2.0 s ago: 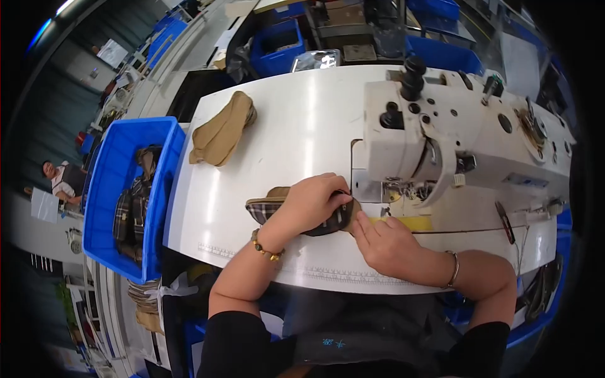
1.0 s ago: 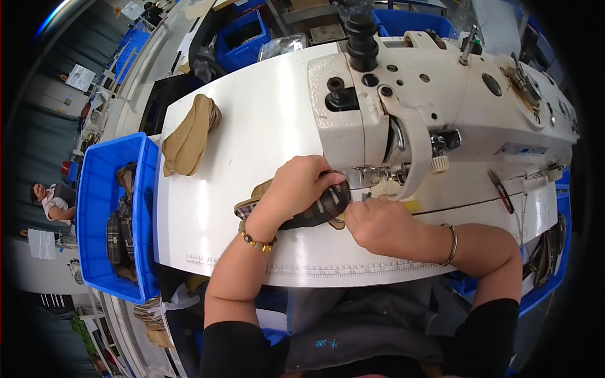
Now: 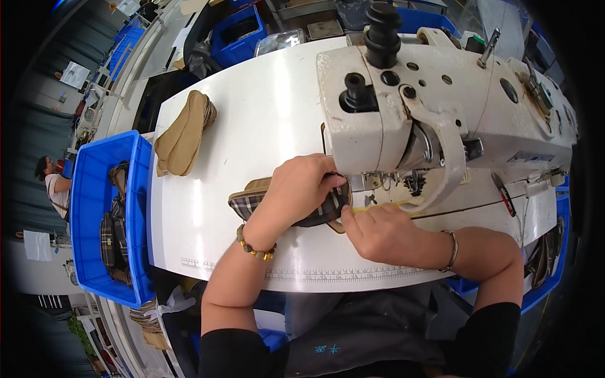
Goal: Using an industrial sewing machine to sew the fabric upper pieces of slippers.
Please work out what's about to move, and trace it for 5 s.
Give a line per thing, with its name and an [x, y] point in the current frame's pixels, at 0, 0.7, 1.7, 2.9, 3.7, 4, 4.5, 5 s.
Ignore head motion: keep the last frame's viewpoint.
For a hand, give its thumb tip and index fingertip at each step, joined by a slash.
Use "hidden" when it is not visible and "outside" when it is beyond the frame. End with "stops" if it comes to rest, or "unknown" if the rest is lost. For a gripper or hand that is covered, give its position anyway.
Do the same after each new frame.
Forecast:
plaid slipper upper with tan lining: [291, 204] [291, 203] [298, 192] [285, 187] [279, 188] [282, 191] [280, 195] [320, 228]
left hand: [338, 178]/[334, 173] [339, 183]/[332, 175] [347, 153]/[349, 144] [344, 190]/[346, 182] [350, 184]/[352, 170] [343, 176]/[347, 162] [340, 172]/[341, 158] [348, 182]/[337, 172]
right hand: [359, 226]/[350, 210] [362, 227]/[352, 205] [378, 202]/[368, 181] [367, 191]/[373, 192] [376, 198]/[369, 185] [375, 217]/[364, 200] [373, 213]/[370, 205] [368, 219]/[363, 209]

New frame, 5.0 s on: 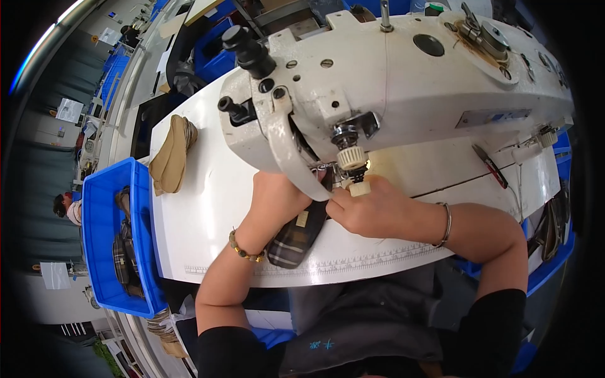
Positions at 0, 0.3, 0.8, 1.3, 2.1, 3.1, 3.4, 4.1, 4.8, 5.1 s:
plaid slipper upper with tan lining: [299, 225] [307, 229] [308, 227] [302, 227] [322, 230] [317, 199] [318, 196] [325, 189] [322, 192] [324, 198]
left hand: [321, 177]/[310, 169] [323, 173]/[309, 168] [321, 170]/[307, 167] [310, 167]/[303, 162] [316, 201]/[324, 183] [323, 243]/[338, 217] [325, 233]/[338, 208] [318, 202]/[328, 183] [314, 199]/[318, 187] [324, 208]/[323, 187]
right hand: [346, 211]/[339, 202] [348, 209]/[341, 196] [346, 205]/[335, 188] [335, 230]/[339, 220] [350, 229]/[352, 214] [354, 254]/[356, 243] [354, 246]/[355, 236] [348, 216]/[356, 212] [347, 197]/[350, 193] [345, 196]/[349, 190]

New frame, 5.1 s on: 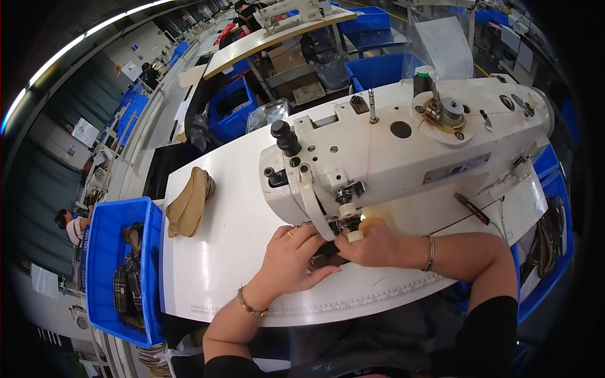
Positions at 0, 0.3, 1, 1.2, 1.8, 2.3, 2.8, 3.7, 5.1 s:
plaid slipper upper with tan lining: [326, 249] [324, 252] [332, 258] [331, 260] [327, 242] [328, 241] [330, 242] [328, 236] [327, 238]
left hand: [326, 257]/[326, 239] [329, 259]/[329, 244] [325, 263]/[331, 253] [327, 261]/[333, 250] [327, 241]/[323, 234] [327, 243]/[327, 234] [329, 242]/[330, 230] [329, 233]/[326, 226] [321, 233]/[323, 225]
right hand: [345, 248]/[347, 243] [345, 253]/[350, 249] [354, 272]/[357, 268] [356, 272]/[358, 270] [352, 250]/[349, 246] [350, 241]/[345, 236] [355, 250]/[341, 240] [351, 246]/[351, 236] [352, 250]/[359, 247]

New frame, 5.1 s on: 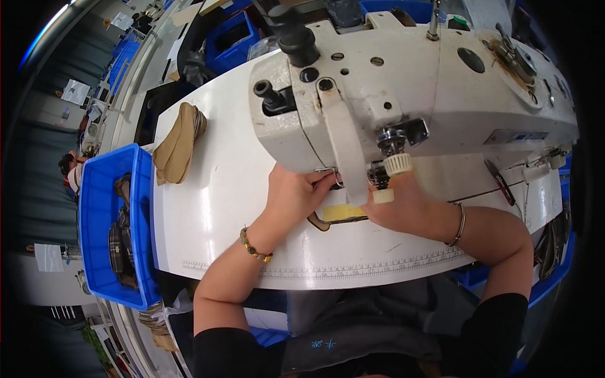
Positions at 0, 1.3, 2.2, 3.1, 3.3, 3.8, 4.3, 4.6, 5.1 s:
plaid slipper upper with tan lining: [336, 185] [258, 171] [273, 175] [271, 186] [272, 189] [297, 203] [287, 196] [288, 195] [280, 194]
left hand: [330, 179]/[333, 170] [321, 198]/[325, 182] [329, 197]/[327, 190] [319, 188]/[325, 179] [316, 187]/[325, 178] [320, 191]/[327, 181] [331, 200]/[339, 186] stops
right hand: [363, 201]/[372, 199] [358, 211]/[364, 210] [359, 211]/[363, 208] [351, 198]/[342, 186] [348, 192]/[338, 179] [355, 219]/[355, 210] [354, 215]/[353, 210] [362, 210]/[355, 201] [359, 223]/[348, 201]

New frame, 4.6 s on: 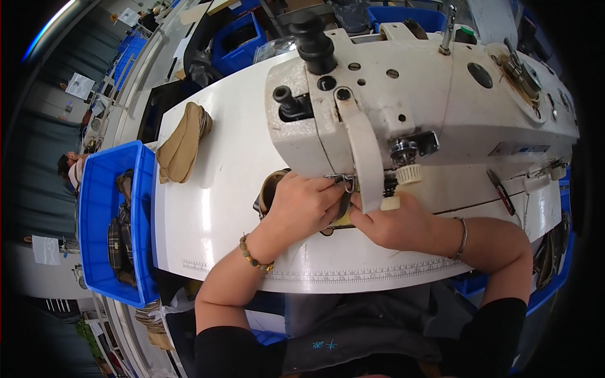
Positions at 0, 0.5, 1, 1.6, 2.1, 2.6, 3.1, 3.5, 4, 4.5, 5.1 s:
plaid slipper upper with tan lining: [291, 198] [283, 197] [283, 198] [277, 195] [299, 200] [306, 231] [308, 233] [313, 234] [317, 238] [323, 241] [326, 239]
left hand: [332, 202]/[341, 189] [331, 205]/[342, 188] [335, 204]/[344, 187] [338, 201]/[347, 188] [333, 204]/[336, 188] [328, 216]/[336, 194] [325, 204]/[330, 194] [330, 200]/[336, 192] [329, 209]/[341, 190] stops
right hand: [364, 215]/[357, 206] [361, 229]/[350, 207] [366, 223]/[356, 212] [360, 222]/[364, 222] [362, 219]/[355, 210] [358, 220]/[362, 216] [354, 224]/[360, 213] [359, 220]/[361, 215] [358, 230]/[359, 221] [354, 236]/[351, 219] [363, 231]/[366, 224]

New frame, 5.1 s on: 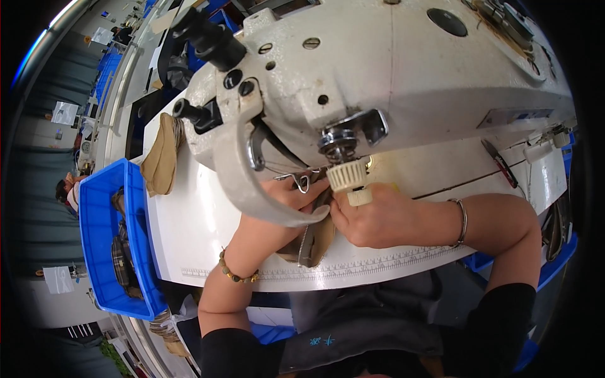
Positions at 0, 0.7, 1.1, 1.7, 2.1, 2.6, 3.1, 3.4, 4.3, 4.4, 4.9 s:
plaid slipper upper with tan lining: [312, 232] [326, 224] [323, 212] [303, 197] [305, 192] [309, 190] [318, 186] [314, 187] [319, 178] [320, 178] [314, 185]
left hand: [311, 205]/[321, 186] [322, 224]/[335, 208] [319, 205]/[326, 194] [317, 234]/[324, 208] [325, 222]/[332, 209] [332, 219]/[337, 211] [323, 195]/[327, 181] [309, 209]/[321, 191] [315, 185]/[319, 174] [314, 184]/[317, 172] [312, 185]/[306, 183]
right hand: [351, 220]/[353, 212] [359, 247]/[357, 231] [353, 234]/[351, 220] [349, 229]/[341, 209] [354, 236]/[347, 218] [355, 246]/[353, 229] [349, 215]/[351, 206] [348, 218]/[349, 210] [350, 211]/[352, 208] stops

